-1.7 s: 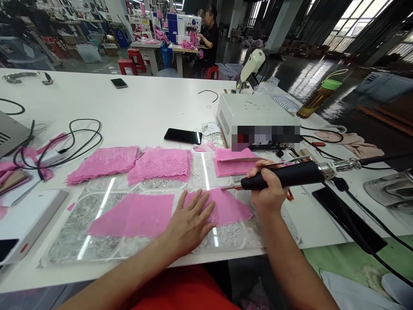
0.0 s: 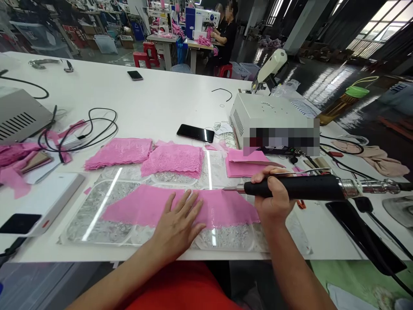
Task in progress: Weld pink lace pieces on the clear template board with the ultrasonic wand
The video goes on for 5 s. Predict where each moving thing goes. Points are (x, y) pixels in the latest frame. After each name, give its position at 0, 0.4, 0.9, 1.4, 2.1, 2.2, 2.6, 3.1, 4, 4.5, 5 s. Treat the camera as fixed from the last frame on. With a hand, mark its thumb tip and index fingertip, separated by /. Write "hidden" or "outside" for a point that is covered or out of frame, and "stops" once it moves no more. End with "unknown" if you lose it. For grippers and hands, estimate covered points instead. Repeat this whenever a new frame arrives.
black-handled ultrasonic welding wand: (303, 187) (300, 188) (296, 187) (285, 184) (266, 189) (264, 188) (264, 188) (266, 194) (351, 209) (339, 207) (334, 203)
left hand: (204, 222)/(203, 203) (202, 222)/(202, 203) (203, 225)/(202, 205) (199, 243)/(203, 221) (194, 261)/(201, 236) (194, 261)/(201, 236) (194, 261)/(201, 236) (194, 261)/(201, 236) (204, 219)/(211, 206) (207, 222)/(216, 210) (207, 222)/(216, 209)
right hand: (268, 180)/(273, 176) (264, 179)/(267, 175) (258, 180)/(262, 177) (249, 179)/(253, 177) (231, 188)/(233, 181) (230, 187)/(233, 182) (229, 187)/(233, 183) (232, 195)/(233, 191) (313, 195)/(313, 191) (303, 194)/(304, 190) (298, 189)/(301, 189)

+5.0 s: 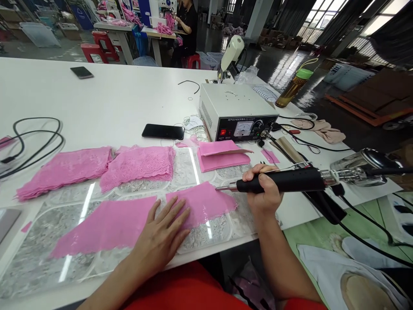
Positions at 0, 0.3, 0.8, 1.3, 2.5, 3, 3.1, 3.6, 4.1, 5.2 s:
black-handled ultrasonic welding wand: (290, 181) (308, 188) (305, 189) (326, 200) (340, 221) (317, 223) (312, 224) (285, 227) (285, 227) hidden
lined pink lace piece: (106, 227) (106, 227) (106, 227) (106, 227) (106, 227) (106, 227) (106, 227) (106, 227) hidden (114, 236)
lined pink lace piece: (201, 203) (201, 203) (201, 203) (201, 203) (201, 203) (201, 203) (201, 203) (149, 214) (127, 228) (110, 235)
left hand: (183, 226)/(192, 211) (184, 227)/(191, 210) (183, 227)/(191, 209) (183, 227)/(191, 210) (242, 231)/(241, 206) (240, 212)/(239, 209) (238, 210)/(238, 207) (103, 208)/(104, 216) (66, 230)/(72, 233) (54, 262)/(73, 257)
right hand: (259, 175)/(262, 175) (275, 183)/(276, 179) (274, 183)/(277, 180) (288, 193)/(290, 187) (316, 208)/(318, 201) unknown

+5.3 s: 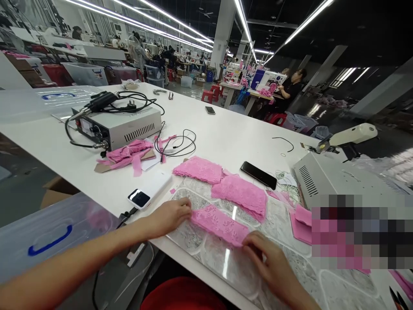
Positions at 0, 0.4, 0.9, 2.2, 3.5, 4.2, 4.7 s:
lined pink lace piece: (219, 226) (211, 159) (207, 168) hidden hidden hidden hidden
lined pink lace piece: (219, 224) (211, 157) (206, 167) (199, 163) stops
sheer pink lace piece: hidden hidden hidden (232, 185) (213, 229) stops
sheer pink lace piece: hidden hidden hidden hidden (243, 190) (249, 189) (302, 242)
left hand: (190, 211)/(190, 217) (188, 146)/(190, 150) (198, 174)/(197, 175) (224, 179)/(222, 184) (219, 193)/(216, 189) (256, 194)/(242, 189) (268, 230)/(270, 228)
right hand: (245, 243)/(244, 251) (233, 156)/(232, 159) (234, 181)/(232, 180) (237, 195)/(240, 190) (244, 215)/(239, 215) (252, 172)/(251, 172) (339, 253)/(338, 260)

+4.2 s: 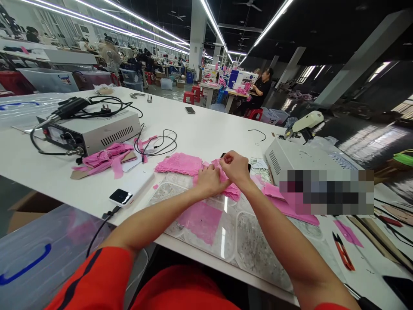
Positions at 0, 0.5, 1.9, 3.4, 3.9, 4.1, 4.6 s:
sheer pink lace piece: (223, 175) (269, 211) (266, 242) stops
left hand: (230, 179)/(219, 177) (241, 207)/(243, 205) (280, 196)/(278, 191) (281, 193)/(278, 189) (279, 191)/(276, 187) (283, 196)/(280, 189) (286, 187)/(285, 190)
right hand: (223, 160)/(223, 160) (293, 213)/(293, 219) (292, 206)/(287, 201) (289, 197)/(283, 194) (290, 197)/(286, 191) (293, 196)/(287, 192) (301, 199)/(295, 193)

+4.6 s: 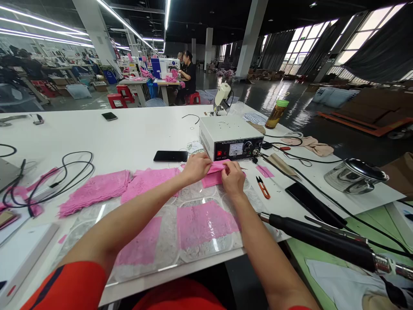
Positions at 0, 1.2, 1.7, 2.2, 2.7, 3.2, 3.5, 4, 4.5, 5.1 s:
plain pink mesh piece: (218, 165) (206, 219) (203, 220) (205, 219) (205, 224) (205, 225) (205, 230) (179, 235) stops
plain pink mesh piece: (218, 165) (209, 219) (205, 220) (206, 220) (210, 222) (211, 222) (207, 213) (152, 232) (147, 236) (142, 242)
left hand: (210, 165)/(212, 168) (194, 237)/(195, 239) (227, 231)/(222, 225) (229, 221)/(226, 221) (226, 216)/(224, 217) (224, 215)/(226, 218) (204, 200)/(204, 203) (112, 228)/(114, 234) (106, 238)/(110, 241) (103, 265)/(116, 252)
right hand: (226, 169)/(221, 165) (237, 227)/(230, 223) (242, 231)/(235, 227) (244, 234)/(237, 228) (243, 233)/(237, 230) (243, 232)/(237, 229) (243, 235)/(238, 231) (192, 226)/(187, 224) (164, 239)/(164, 240) (158, 232)/(157, 236)

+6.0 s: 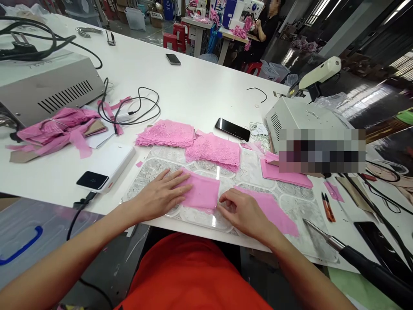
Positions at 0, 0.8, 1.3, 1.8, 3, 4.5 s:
plain pink mesh piece: (270, 212) (270, 212) (264, 206) (280, 205) (274, 203) (267, 198)
plain pink mesh piece: (196, 190) (192, 189) (176, 179) stops
left hand: (182, 196)/(193, 188) (181, 193)/(191, 183) (214, 209)/(228, 196) (243, 208)/(243, 203) (249, 196)/(260, 190) (270, 210)/(282, 212)
right hand: (221, 203)/(220, 205) (218, 205)/(215, 208) (285, 212)/(279, 206) (300, 228)/(297, 220) (305, 231)/(301, 221) (301, 236)/(300, 226)

